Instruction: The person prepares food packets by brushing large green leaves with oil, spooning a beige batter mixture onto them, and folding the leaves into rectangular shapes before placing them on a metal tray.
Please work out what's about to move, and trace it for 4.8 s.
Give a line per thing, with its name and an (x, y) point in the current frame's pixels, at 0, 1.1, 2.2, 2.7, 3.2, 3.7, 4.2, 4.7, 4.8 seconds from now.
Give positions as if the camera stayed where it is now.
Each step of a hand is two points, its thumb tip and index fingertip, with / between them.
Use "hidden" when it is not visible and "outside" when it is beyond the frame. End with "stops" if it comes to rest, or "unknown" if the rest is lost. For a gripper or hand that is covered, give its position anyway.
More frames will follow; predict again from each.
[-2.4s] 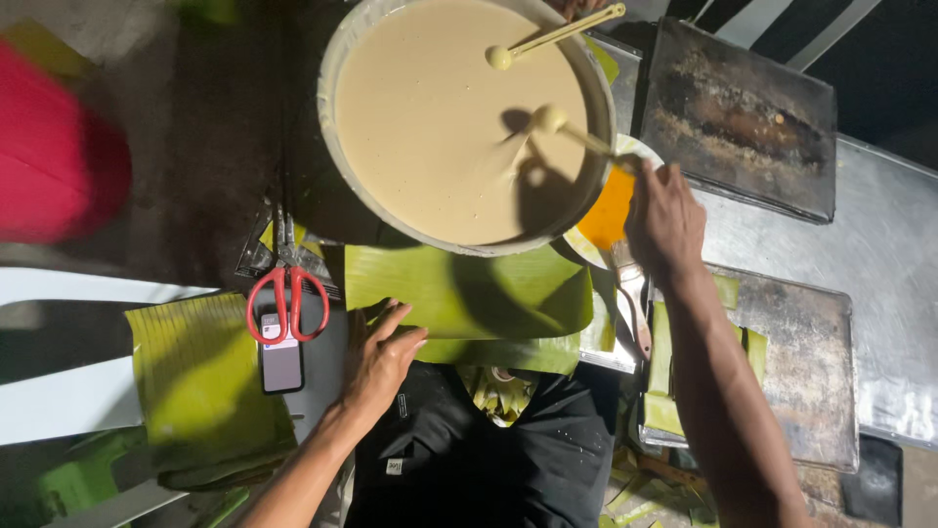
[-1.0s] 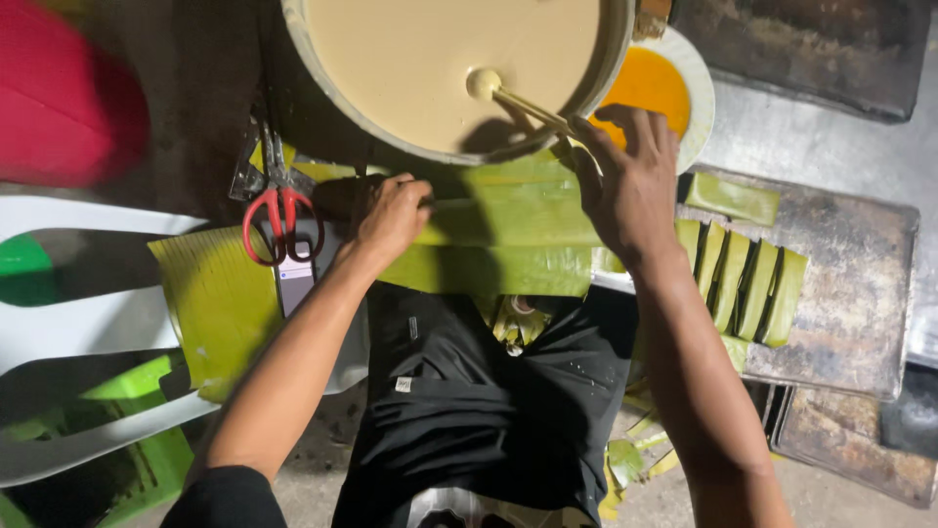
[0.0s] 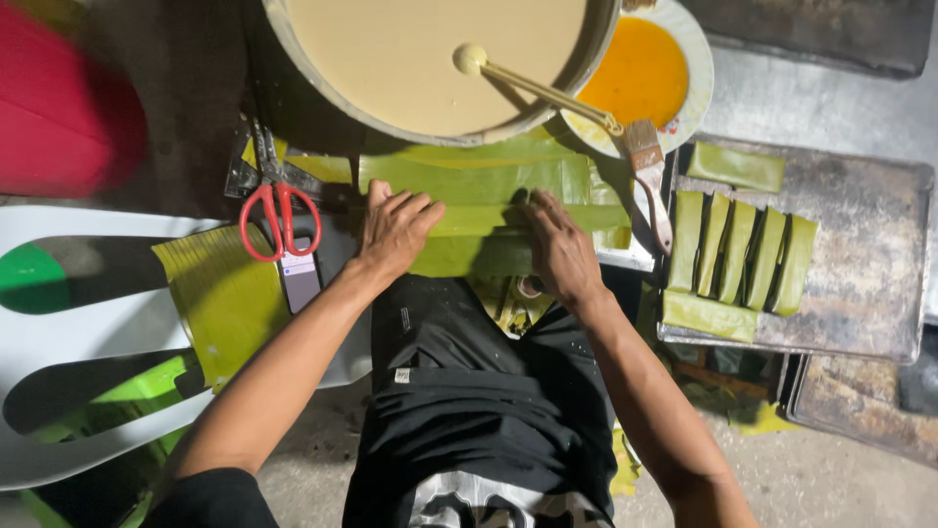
wooden-handled basting brush: (649, 179) (649, 179) (649, 179) (649, 179) (649, 179) (663, 183) (627, 200) (602, 215) (643, 199)
green banana leaf wrapper: (484, 220) (508, 222) (495, 206) (514, 236) (767, 286) (816, 284) stops
left hand: (427, 212)/(438, 205) (451, 202)/(447, 178) (469, 237)/(466, 221) (491, 210)/(492, 193) (515, 241)/(520, 208) (441, 270)/(452, 245) (444, 266)/(451, 233) (437, 263)/(442, 242) (438, 261)/(441, 244)
right hand: (544, 240)/(530, 203) (534, 252)/(551, 213) (506, 203)/(528, 206) (535, 257)/(541, 247) (773, 284)/(789, 285) (639, 225)/(653, 192) (644, 230)/(632, 208) (612, 250)/(603, 217) (647, 231)/(645, 206)

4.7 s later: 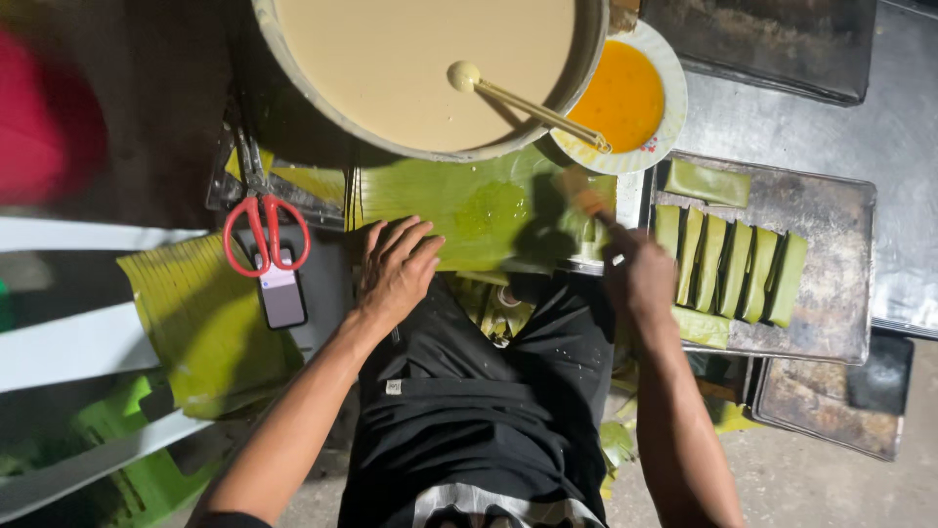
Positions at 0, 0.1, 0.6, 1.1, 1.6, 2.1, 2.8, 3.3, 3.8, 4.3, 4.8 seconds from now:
long cream plastic spoon: (529, 109) (529, 109) (538, 58) (591, 113) (533, 234) (541, 104) stops
wooden-handled basting brush: (598, 210) (637, 194) (656, 197) stops
green banana leaf wrapper: (472, 213) (472, 213) (472, 213) (472, 213) (484, 206) (491, 205) (491, 212) (483, 215) (499, 220) (523, 220) (478, 219)
left hand: (433, 260)/(439, 239) (435, 258)/(438, 241) (432, 252)/(432, 240) (433, 254)/(430, 247) (437, 260)/(432, 253) (441, 201)/(442, 161) (434, 223)/(442, 212) (381, 183)/(388, 163) (446, 224)/(433, 170) (461, 222)/(458, 206) (443, 204)/(456, 195)
right hand: (608, 245)/(598, 212) (642, 225)/(639, 202) (610, 95)/(587, 66) (708, 103)/(644, 130) (571, 253)/(564, 230) (543, 196)/(543, 186) (529, 240)/(525, 223) (514, 256)/(532, 208) (531, 237)/(540, 207) (577, 208)/(587, 201) (498, 242)/(500, 197)

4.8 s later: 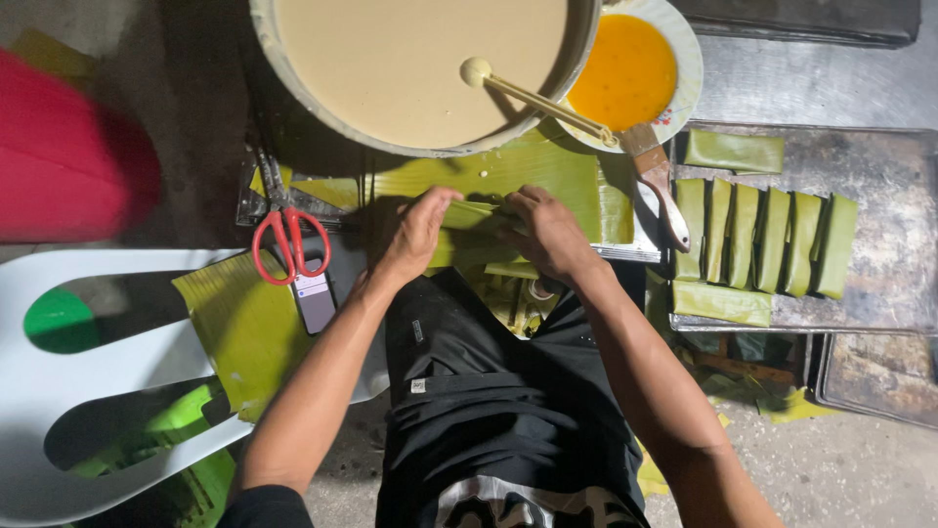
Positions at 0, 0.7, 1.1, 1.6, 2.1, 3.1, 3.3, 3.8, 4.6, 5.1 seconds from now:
long cream plastic spoon: (538, 103) (538, 103) (538, 103) (538, 103) (538, 103) (517, 42) outside (516, 205) (522, 187) (509, 100)
wooden-handled basting brush: (655, 179) (655, 179) (655, 179) (630, 144) (491, 199) (619, 171) stops
green banana leaf wrapper: (481, 217) (843, 257) (839, 249) stops
green banana leaf wrapper: (491, 179) (491, 179) (491, 179) (491, 179) (491, 179) (491, 179) (491, 179) (432, 197) (458, 198) (445, 200)
left hand: (446, 205)/(457, 195) (463, 232)/(466, 213) (407, 256)/(425, 234) (409, 256)/(411, 239) (411, 242)/(409, 240) (406, 242)/(405, 241) (409, 241)/(407, 241) (415, 244)/(410, 240) (419, 228)/(414, 221) (426, 206)/(426, 170)
right hand: (502, 238)/(501, 193) (835, 259)/(844, 259) (827, 235)/(867, 232) (640, 168)/(639, 146) (496, 230)/(499, 220) (577, 75)/(557, 48) outside (557, 215)/(540, 197) (558, 211)/(547, 190) (485, 193)/(477, 179)

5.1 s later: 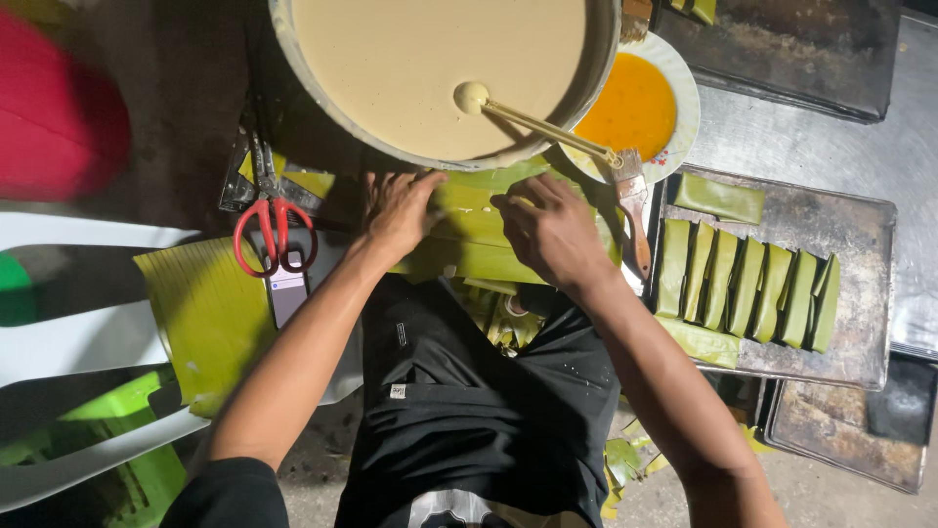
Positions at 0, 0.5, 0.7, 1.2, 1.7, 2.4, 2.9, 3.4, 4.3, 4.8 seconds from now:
wooden-handled basting brush: (633, 208) (633, 208) (633, 208) (633, 208) (633, 208) (633, 208) (633, 208) (633, 208) (624, 187) (600, 216)
green banana leaf wrapper: (476, 217) (482, 235) (473, 238) (487, 234) (515, 232) (487, 234) (716, 324) (808, 297) (831, 311) (831, 311)
left hand: (436, 215)/(440, 180) (438, 245)/(444, 232) (411, 234)/(410, 211) (448, 209)/(435, 176) (459, 227)/(444, 178) (471, 206)/(476, 194) (451, 234)/(453, 204) (408, 218)/(409, 210) (399, 300)/(373, 277) (449, 326)/(431, 301)
right hand: (508, 212)/(501, 197) (532, 259)/(525, 217) (523, 269)/(537, 227) (528, 259)/(540, 224) (581, 228)/(599, 215) (520, 255)/(517, 215) (728, 321)/(721, 318) (808, 293)/(821, 299) (644, 215)/(646, 195) (627, 260)/(623, 222)

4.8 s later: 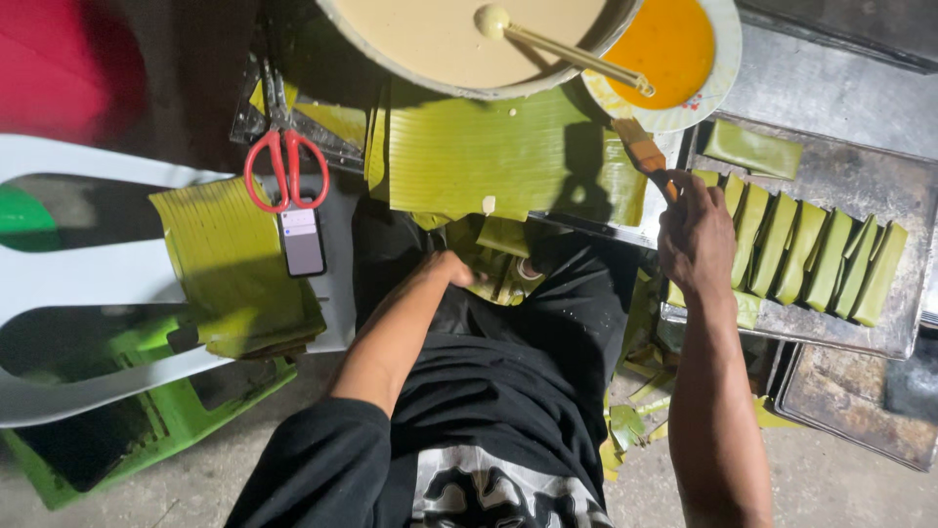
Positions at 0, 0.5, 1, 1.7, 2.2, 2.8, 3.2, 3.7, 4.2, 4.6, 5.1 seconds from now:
long cream plastic spoon: (566, 53) (566, 53) (566, 53) (566, 53) (566, 53) (566, 53) (555, 24) outside (579, 184) (589, 199) (592, 54)
wooden-handled basting brush: (651, 161) (710, 143) (730, 151) (723, 144) (565, 179) (685, 146) (693, 149) stops
green banana leaf wrapper: (491, 153) (491, 153) (491, 153) (491, 153) (491, 153) (513, 140) (511, 149) (524, 158) (515, 157) (527, 163) (541, 157)
left hand: (478, 282)/(460, 256) (551, 321)/(557, 300) (474, 262)/(455, 253) (524, 189)/(568, 177) (458, 219)/(459, 186) (439, 184)/(445, 180) (445, 187)/(441, 182) (449, 191)/(448, 186) (455, 199)/(450, 190) (468, 217)/(465, 208) (460, 155)/(464, 124)
right hand: (674, 211)/(674, 171) (702, 207)/(714, 164) (720, 230)/(730, 189) (719, 225)/(732, 175) (581, 213)/(569, 188) (676, 192)/(691, 154) (613, 79)/(609, 40) outside (611, 191)/(597, 176) (626, 219)/(614, 198) (624, 89)/(639, 45)

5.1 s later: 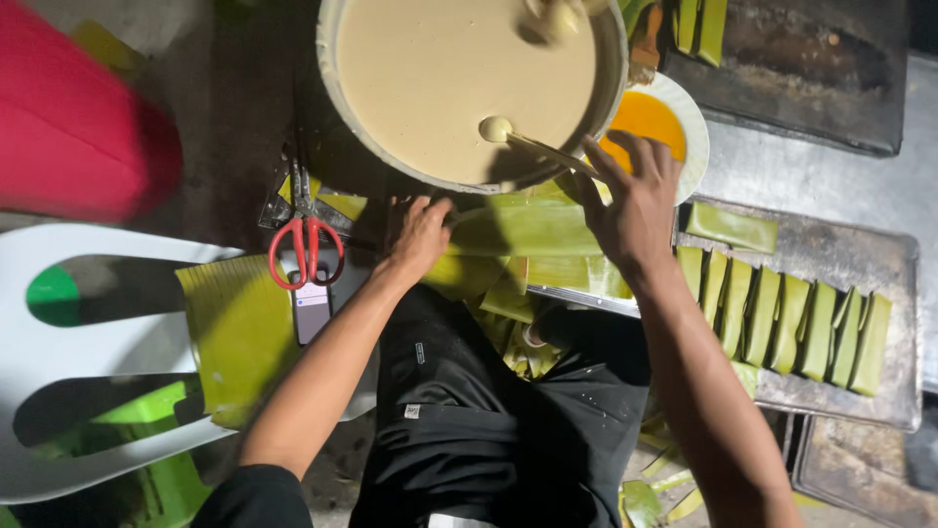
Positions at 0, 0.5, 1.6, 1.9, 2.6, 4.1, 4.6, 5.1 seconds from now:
long cream plastic spoon: (551, 153) (541, 135) stops
wooden-handled basting brush: (653, 223) (653, 223) (653, 223) (653, 223) (653, 223) (653, 223) (633, 181) (643, 183)
green banana leaf wrapper: (520, 230) (500, 232) (515, 233) (530, 238) (507, 236) hidden (857, 310) (857, 310)
left hand: (446, 231)/(449, 203) (455, 232)/(462, 197) (462, 207)/(459, 183) (478, 249)/(469, 204) (478, 211)/(481, 209) (479, 271)/(471, 231) (474, 288)/(476, 271) (411, 246)/(418, 233)
right hand: (580, 180)/(589, 147) (535, 219)/(536, 207) (542, 258)/(552, 226) (566, 257)/(594, 227) (534, 255)/(531, 223) (817, 302)/(833, 295) (642, 215)/(643, 188) (655, 225)/(653, 187)

